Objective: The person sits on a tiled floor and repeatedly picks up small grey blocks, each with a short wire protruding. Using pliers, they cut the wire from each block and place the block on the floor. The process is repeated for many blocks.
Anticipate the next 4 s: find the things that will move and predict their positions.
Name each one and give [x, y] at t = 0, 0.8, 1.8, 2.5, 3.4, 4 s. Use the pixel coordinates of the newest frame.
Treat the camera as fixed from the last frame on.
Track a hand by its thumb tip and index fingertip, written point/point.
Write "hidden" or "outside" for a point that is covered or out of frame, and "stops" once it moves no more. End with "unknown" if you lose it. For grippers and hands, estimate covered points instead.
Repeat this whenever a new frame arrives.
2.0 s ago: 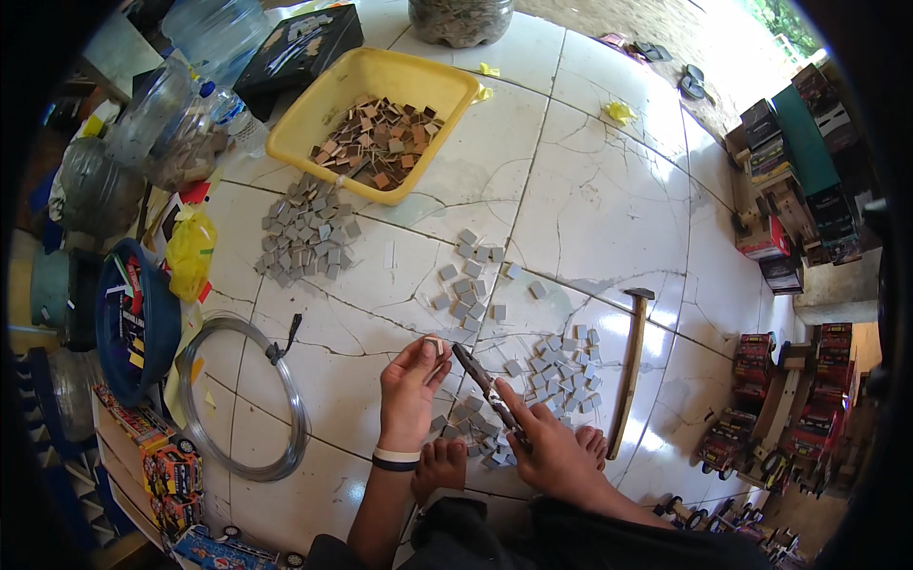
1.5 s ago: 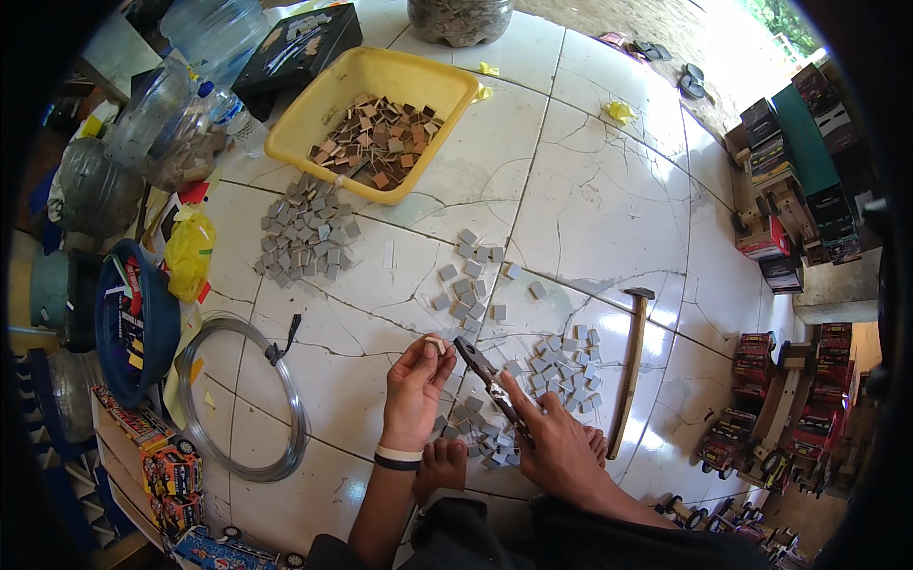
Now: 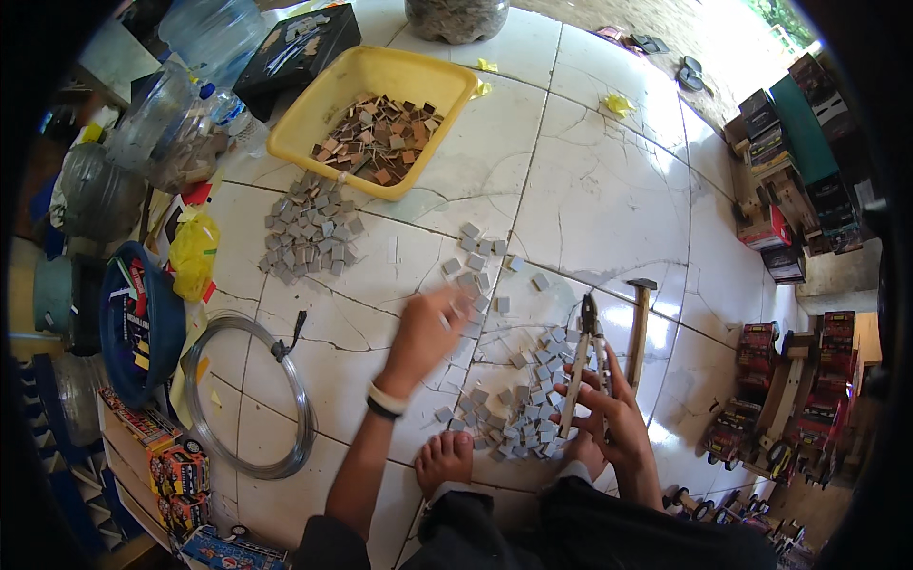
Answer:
metal cutting pliers: [588, 349] [526, 364] [516, 376] [515, 376] [516, 375] [507, 374]
left hand: [459, 314]/[465, 302] [461, 322]/[458, 310] [462, 339]/[464, 322] [461, 340]/[463, 323] [469, 338]/[469, 321] [458, 331]/[455, 319]
right hand: [581, 391]/[600, 345] [530, 430]/[541, 357] [524, 435]/[527, 368] [523, 437]/[524, 369] [525, 434]/[526, 366] [537, 421]/[507, 363]

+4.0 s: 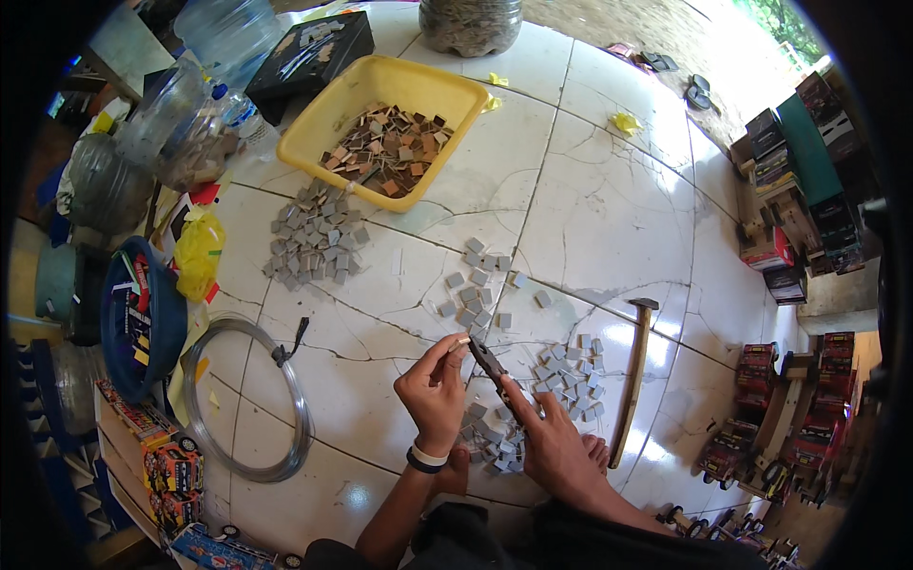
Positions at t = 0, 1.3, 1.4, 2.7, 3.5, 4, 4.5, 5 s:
metal cutting pliers: [506, 389] [505, 408] [503, 410] [503, 396] [502, 398] [507, 405] [572, 365] [602, 361]
small grey block with wire: [462, 342] [448, 353] [446, 355] [444, 360] [459, 360] [466, 369] hidden hidden
left hand: [459, 345]/[456, 333] [431, 357]/[477, 340] [437, 361]/[478, 342] [450, 368]/[453, 355] [461, 371]/[462, 356] [467, 377]/[467, 363] [490, 312]/[484, 283] [537, 368]/[544, 350]
right hand: [534, 437]/[507, 379] [516, 463]/[514, 397] [516, 465]/[511, 399] [509, 457]/[512, 388] [509, 456]/[512, 386] [488, 468]/[485, 468] [555, 408]/[553, 400] [585, 398]/[584, 379]

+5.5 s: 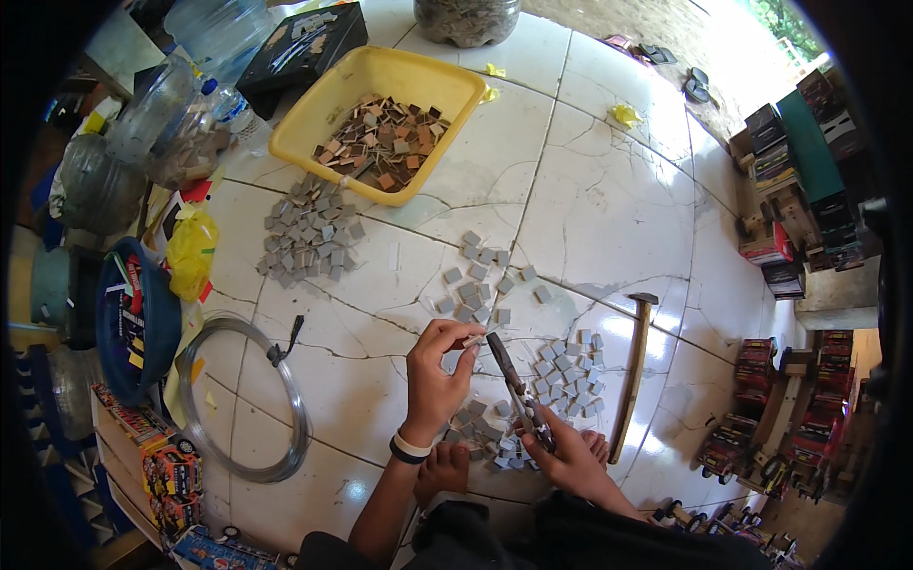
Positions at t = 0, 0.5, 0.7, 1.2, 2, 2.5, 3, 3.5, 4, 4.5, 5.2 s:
metal cutting pliers: [518, 389] [525, 388] [526, 389] [522, 393] [529, 378] [524, 386] [520, 388] [510, 409] [508, 407] [506, 405] [512, 395]
small grey block with wire: [474, 341] [478, 344] [481, 344] [479, 344] [472, 326] [460, 335] [461, 336] [461, 346] [461, 347] [449, 330] [465, 357]
left hand: [475, 346]/[479, 329] [479, 349]/[485, 335] [482, 349]/[487, 335] [484, 348]/[483, 333] [474, 329]/[473, 316] [459, 331]/[468, 334] [462, 335]/[470, 337] [466, 357]/[488, 340] [467, 364]/[477, 352] [453, 343]/[461, 339] [473, 364]/[466, 362]
right hand: [520, 440]/[523, 410] [524, 439]/[531, 403] [527, 441]/[533, 408] [520, 445]/[526, 407] [532, 427]/[539, 365] [529, 433]/[531, 375] [526, 434]/[530, 375] [529, 459]/[505, 413] [519, 449]/[512, 395] [518, 457]/[512, 402] [521, 449]/[516, 403]

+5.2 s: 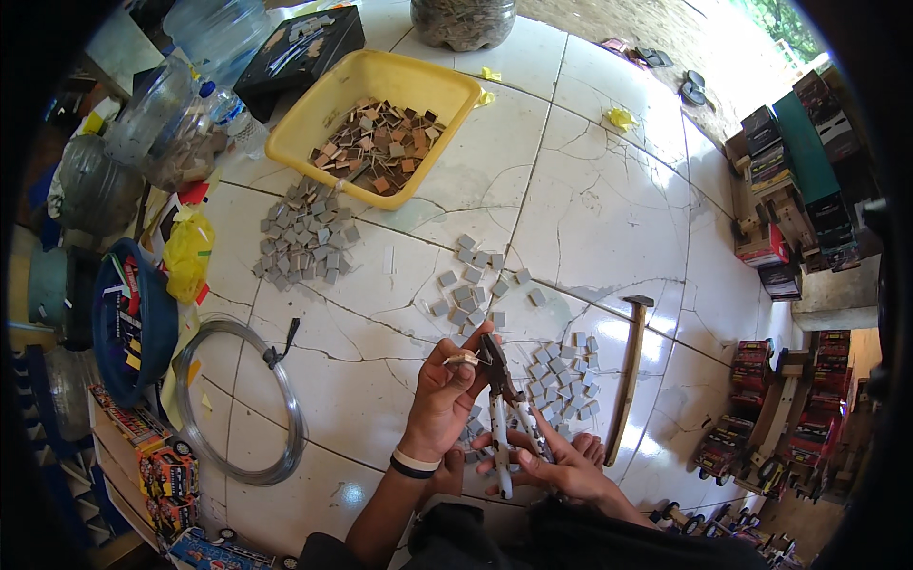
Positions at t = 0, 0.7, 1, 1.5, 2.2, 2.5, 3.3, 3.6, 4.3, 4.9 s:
metal cutting pliers: [506, 398] [505, 401] [526, 378] [595, 356] [526, 379] [517, 385] [518, 384] [518, 384] [510, 393] [519, 390]
small grey block with wire: [459, 359] [463, 361] [475, 342] [392, 225] stops
small grey block with wire: hidden hidden hidden hidden [456, 316] [469, 331] [472, 335] [472, 335] [464, 343] [454, 333]
left hand: [467, 366]/[460, 365] [470, 369]/[463, 364] [480, 351]/[475, 338] [531, 374]/[548, 362] [454, 326]/[451, 306] [469, 341]/[465, 325] [470, 342]/[468, 330] [471, 343]/[470, 330] [468, 342]/[468, 325] [446, 329]/[459, 326]
right hand: [516, 451]/[511, 406] [485, 466]/[492, 465] [518, 430]/[530, 415] [578, 394]/[588, 369] [524, 433]/[529, 390] [514, 438]/[522, 390] [516, 435]/[529, 377] [515, 438]/[529, 380] [529, 435]/[517, 373] [522, 436]/[527, 377]

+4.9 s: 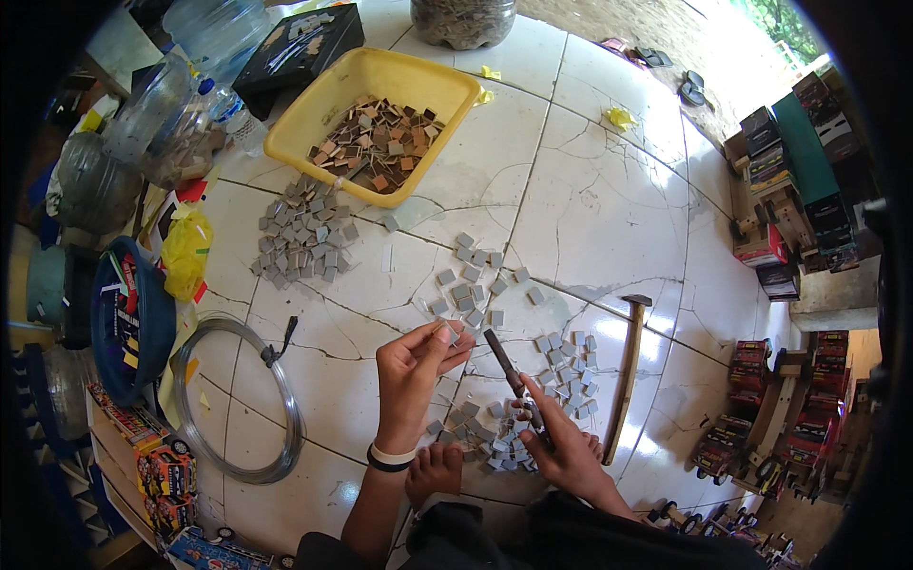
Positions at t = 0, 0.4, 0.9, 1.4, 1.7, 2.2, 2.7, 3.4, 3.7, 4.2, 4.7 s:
metal cutting pliers: [518, 389] [513, 391] [513, 391] [509, 401] [498, 421] [497, 410] [501, 395] [500, 397] [500, 397] [523, 377] [559, 363]
small grey block with wire: [391, 222] [391, 222] [391, 222] [391, 222] [391, 222] [391, 222] [391, 222] [391, 222] [391, 222] [391, 222] [418, 246]
small grey block with wire: [452, 332] [455, 338] [455, 337] [456, 337] [449, 360] [450, 345] [452, 350] [455, 354] [454, 353] [463, 321] [542, 239]
left hand: [445, 328]/[458, 324] [453, 333]/[464, 331] [451, 331]/[464, 331] [450, 343]/[480, 333] [457, 375]/[475, 364] [450, 363]/[469, 340] [456, 360]/[464, 350] [458, 364]/[464, 352] [461, 365]/[464, 354] [465, 330]/[467, 313] [422, 248]/[420, 233]
right hand: [520, 435]/[525, 376] [516, 439]/[520, 380] [516, 438]/[520, 377] [516, 454]/[504, 410] [518, 469]/[487, 431] [505, 458]/[499, 393] [514, 450]/[509, 408] [509, 454]/[504, 408] [499, 457]/[489, 429] [514, 424]/[525, 408] [543, 404]/[545, 382]

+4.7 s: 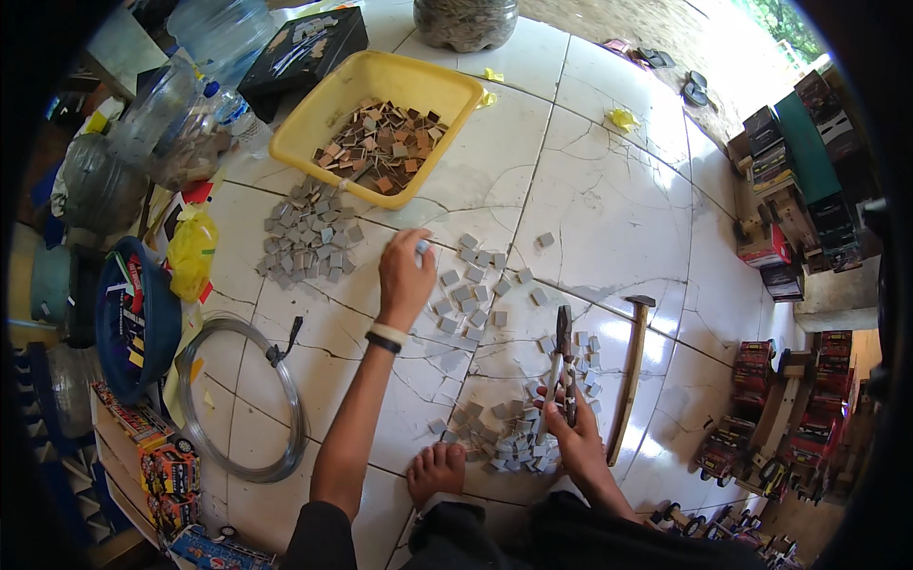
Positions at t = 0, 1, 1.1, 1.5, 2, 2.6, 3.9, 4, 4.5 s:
metal cutting pliers: [562, 363] [584, 355] [551, 371] [522, 387] [523, 389] [514, 400] [523, 389] [522, 389] [516, 396]
small grey block with wire: hidden [484, 335] [480, 335] [474, 332] [484, 343] [485, 339] [461, 338] stops
left hand: [426, 249]/[424, 234] [502, 342]/[495, 321] [488, 339]/[481, 328] [469, 336]/[473, 326] [486, 350]/[490, 336] [492, 348]/[491, 333] [467, 336]/[474, 345] [467, 336]/[474, 345] [449, 345]/[480, 350]
right hand: [547, 405]/[548, 382] [567, 402]/[575, 368] [543, 419]/[547, 384] [520, 441]/[531, 398] [523, 439]/[533, 386] [521, 449]/[510, 405] [526, 433]/[529, 374] [526, 432]/[529, 375] [516, 447]/[517, 393]

